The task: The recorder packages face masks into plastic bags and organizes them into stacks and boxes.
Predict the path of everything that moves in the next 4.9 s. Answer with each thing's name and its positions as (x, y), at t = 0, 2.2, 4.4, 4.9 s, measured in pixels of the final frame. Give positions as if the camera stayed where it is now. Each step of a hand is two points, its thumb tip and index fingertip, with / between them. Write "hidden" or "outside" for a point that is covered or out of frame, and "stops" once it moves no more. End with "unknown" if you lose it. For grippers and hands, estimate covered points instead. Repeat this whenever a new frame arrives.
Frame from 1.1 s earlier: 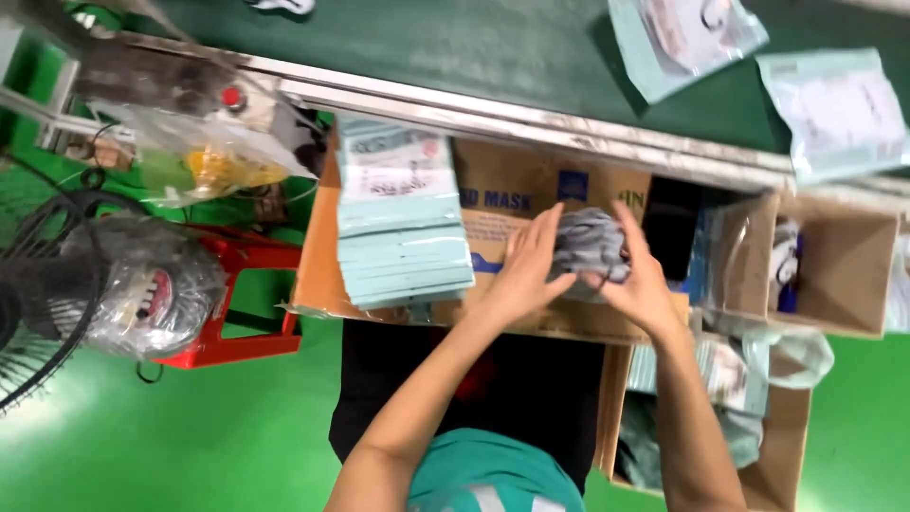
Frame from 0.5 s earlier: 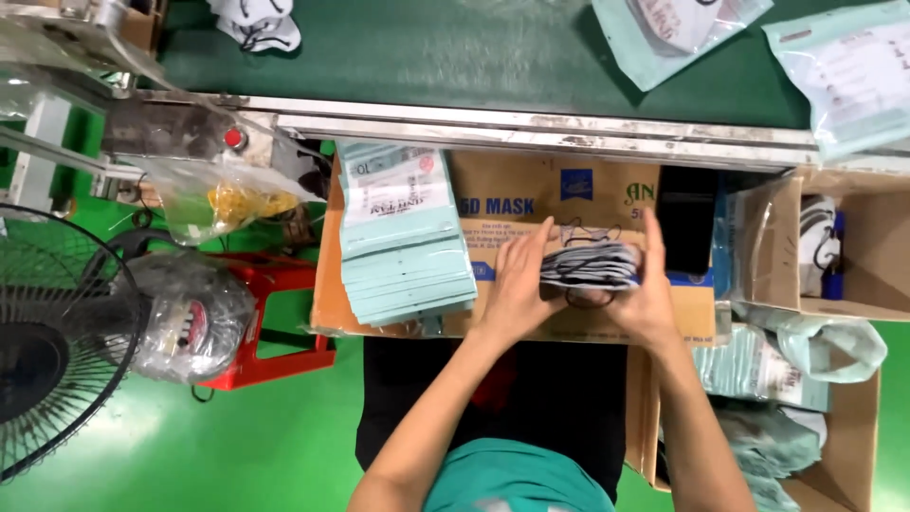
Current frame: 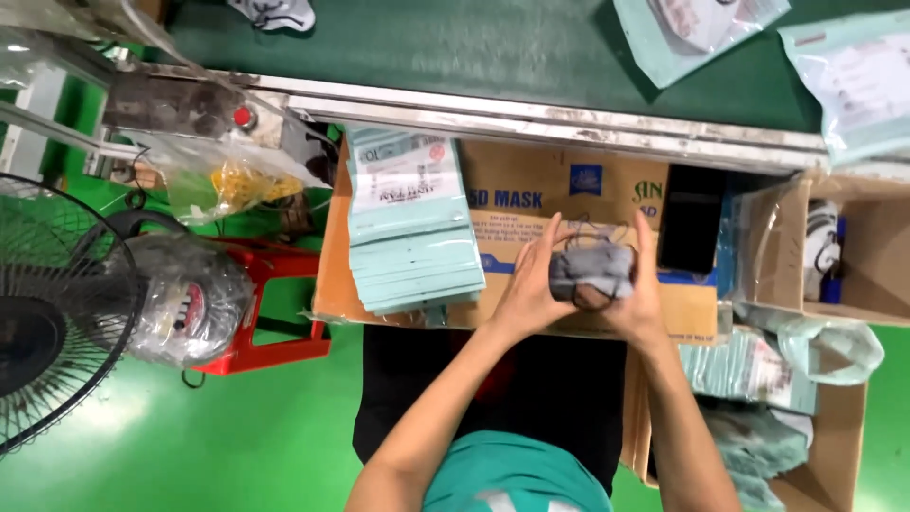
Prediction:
stack of gray face masks: (591, 272) (582, 182) hidden hidden
light teal plastic mask bag: (407, 182) (568, 133) (586, 269) (593, 282)
left hand: (587, 300)/(555, 212) (525, 235)/(492, 193) (548, 305)/(542, 284) (543, 294)/(533, 273)
right hand: (571, 289)/(637, 209) (631, 173)/(638, 148) unknown

